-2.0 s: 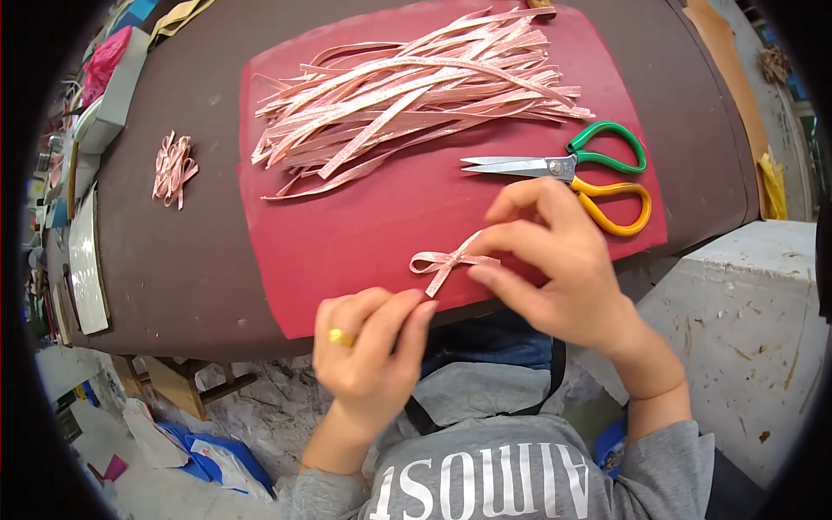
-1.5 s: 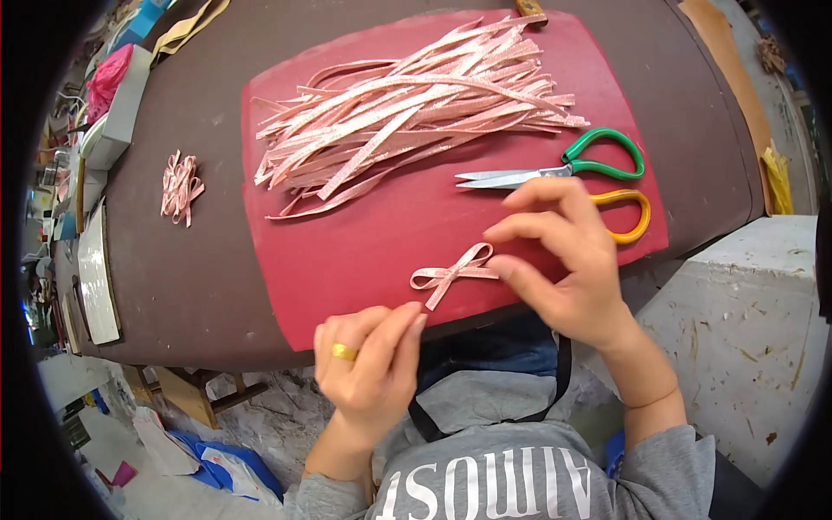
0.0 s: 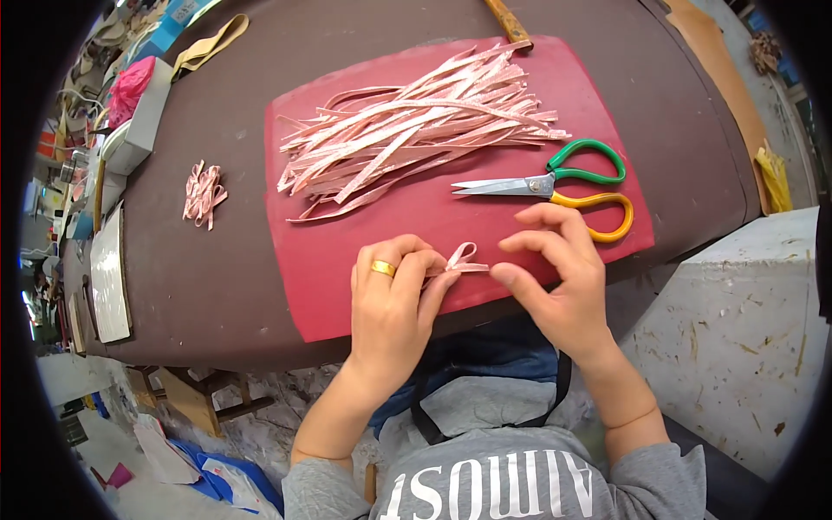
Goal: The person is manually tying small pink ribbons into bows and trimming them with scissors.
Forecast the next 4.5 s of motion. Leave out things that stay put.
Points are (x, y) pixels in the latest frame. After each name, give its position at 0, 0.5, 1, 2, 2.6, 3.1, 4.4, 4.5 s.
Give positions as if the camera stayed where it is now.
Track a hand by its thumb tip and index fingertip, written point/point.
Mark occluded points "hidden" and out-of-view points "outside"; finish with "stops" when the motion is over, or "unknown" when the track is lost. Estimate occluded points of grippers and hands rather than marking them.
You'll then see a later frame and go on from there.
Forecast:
scissors with green and yellow handles: (550, 186) (550, 186) (550, 186) (532, 336) (447, 385) (436, 386) (415, 364) (412, 366)
pink ribbon bow: (454, 265) (463, 274) (441, 266) (386, 371) (371, 422) (329, 413) (279, 418) (273, 417)
left hand: (451, 273)/(452, 259) (457, 295)/(460, 276) (430, 265)/(437, 245) (386, 355)/(370, 313) (375, 407)/(337, 371) (336, 415)/(304, 388) (269, 430)/(251, 399) (263, 427)/(246, 395)
right hand: (496, 273)/(503, 268) (468, 294)/(468, 286) (520, 253)/(517, 228) (524, 407)/(510, 355) (477, 456)/(453, 379) (463, 451)/(435, 391) (451, 393)/(464, 371) (455, 403)/(472, 383)

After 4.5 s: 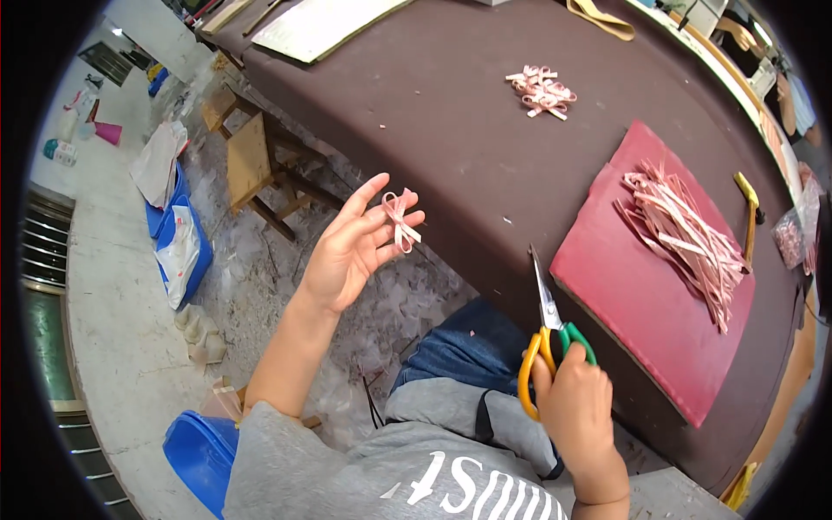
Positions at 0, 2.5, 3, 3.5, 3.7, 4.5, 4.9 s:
scissors with green and yellow handles: (553, 322) (722, 345) stops
pink ribbon bow: hidden (653, 329) (637, 323) (640, 315) (644, 306) (646, 289) (646, 325)
left hand: (378, 215)/(388, 179) (640, 325)/(637, 333) (634, 312)/(631, 312) (640, 313)/(643, 307) (642, 308)/(647, 297) (643, 271)/(629, 230) (636, 303)/(629, 256)
right hand: (537, 380)/(566, 377) (655, 353)/(652, 338) (647, 329)/(647, 318) (640, 320)/(646, 312) (645, 312)/(649, 305) (662, 307)/(658, 290) (668, 332)/(668, 323)

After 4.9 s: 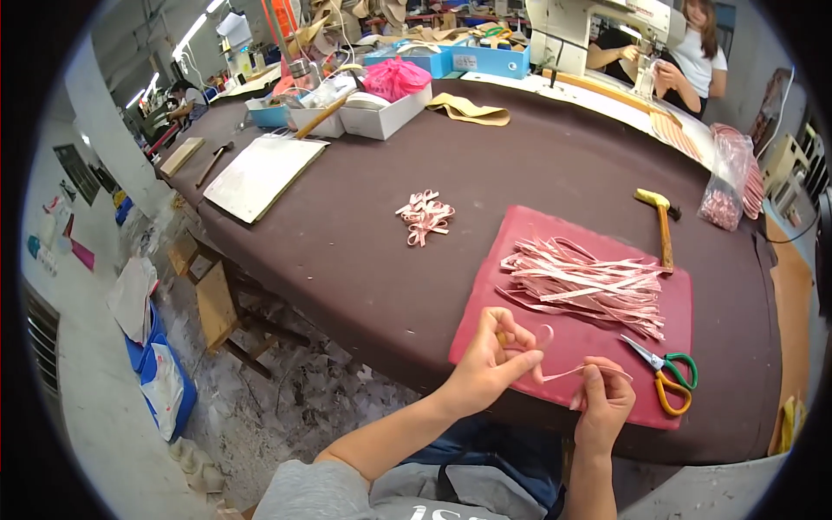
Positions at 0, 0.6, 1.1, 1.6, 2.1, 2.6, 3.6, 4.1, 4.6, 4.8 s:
pink ribbon bow: (553, 370) (538, 384) (542, 372) (542, 369) (543, 367) (549, 370) (546, 370) (545, 374) (539, 352) (539, 357)
left hand: (531, 357)/(509, 324) (523, 386)/(514, 353) (535, 376)/(533, 356) (539, 366)/(544, 357) (538, 370)/(542, 358) (540, 381)/(545, 368) (536, 376)/(544, 364) (534, 383)/(541, 372) (531, 351)/(535, 342) (532, 345)/(534, 345)
right hand: (584, 367)/(582, 359) (563, 390)/(567, 376) (540, 393)/(544, 382) (530, 401)/(533, 380) (532, 396)/(541, 383) (547, 387)/(551, 387) (548, 383)/(558, 373) (558, 361)/(561, 356) (541, 372)/(543, 368) (544, 371)/(545, 372)

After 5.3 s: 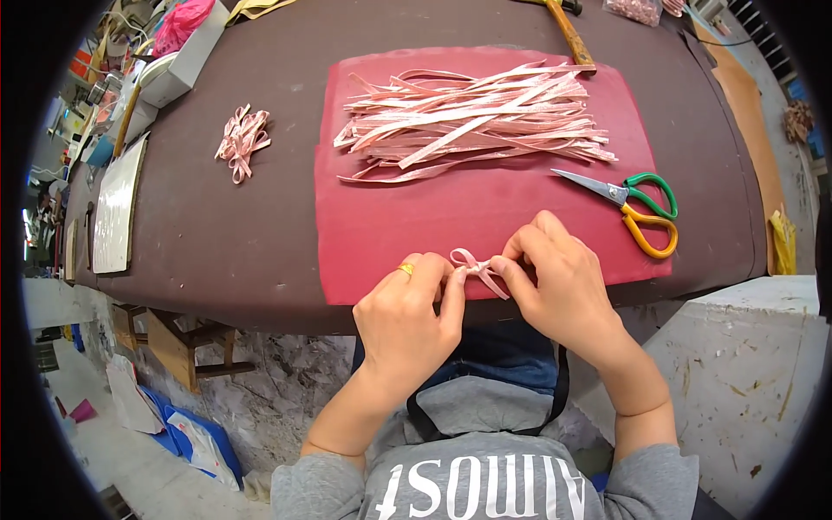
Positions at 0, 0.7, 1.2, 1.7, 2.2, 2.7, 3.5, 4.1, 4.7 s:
pink ribbon bow: (477, 269) (470, 272) (486, 267) (475, 269) (475, 269) (461, 281) (478, 273) (481, 283) (483, 255)
left hand: (449, 275)/(447, 277) (448, 292)/(456, 287) (476, 277)/(479, 258) (439, 295)/(435, 276) (443, 310)/(440, 294) (432, 284)/(443, 275) (439, 285)/(443, 273) (479, 296)/(478, 278) (451, 272)/(463, 260)
right hand: (510, 267)/(510, 258) (487, 281)/(485, 270) (502, 268)/(515, 262) (496, 276)/(501, 260) (481, 277)/(486, 257) (476, 282)/(483, 272) (518, 283)/(529, 266) (501, 287)/(507, 280) (527, 268)/(531, 255)

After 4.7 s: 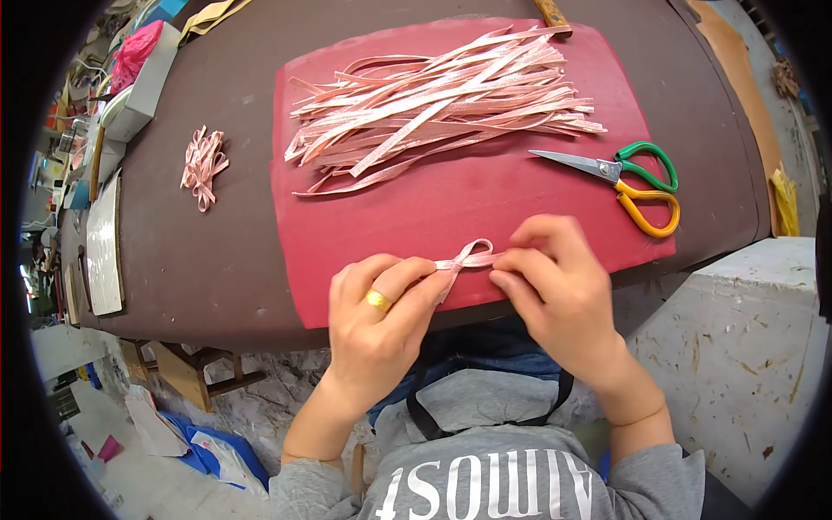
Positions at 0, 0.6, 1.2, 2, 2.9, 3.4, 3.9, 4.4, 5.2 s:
scissors with green and yellow handles: (615, 173) (615, 173) (615, 173) (615, 173) (615, 173) (613, 172) (646, 218) (417, 390) (400, 392)
pink ribbon bow: (459, 263) (457, 268) (450, 270) (467, 260) (455, 265) (462, 249) (391, 269) (329, 391) (283, 404)
left hand: (428, 285)/(437, 273) (429, 283)/(438, 267) (416, 281)/(430, 266) (445, 278)/(464, 265) (439, 263)/(442, 251) (447, 241)/(447, 241) (397, 257)/(401, 228) (332, 387)/(334, 369) (287, 407)/(271, 379)
right hand: (510, 270)/(512, 256) (487, 266)/(487, 256) (474, 267)/(476, 259) (502, 252)/(495, 239) (472, 278)/(468, 254) (639, 198)/(643, 166) (641, 268)/(646, 219) (457, 451)/(429, 371) (438, 447)/(408, 390)

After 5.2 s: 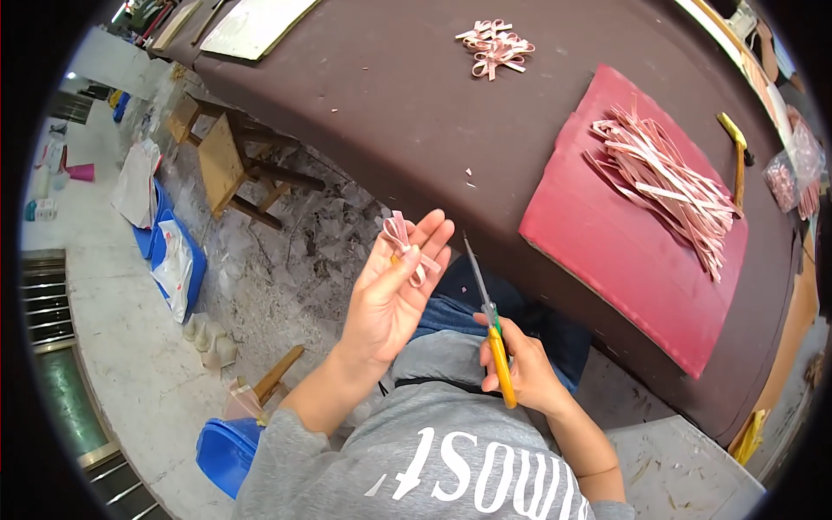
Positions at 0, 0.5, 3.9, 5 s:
scissors with green and yellow handles: (493, 321) (468, 321) (658, 211) (708, 290)
pink ribbon bow: (407, 251) (410, 255) (548, 212) (594, 223)
left hand: (414, 256)/(415, 220) (423, 258)/(410, 219) (552, 213)/(558, 209) (572, 213)/(593, 207)
right hand: (467, 389)/(477, 325) (439, 396)/(454, 323) (597, 240)/(618, 232) (598, 237)/(605, 229)

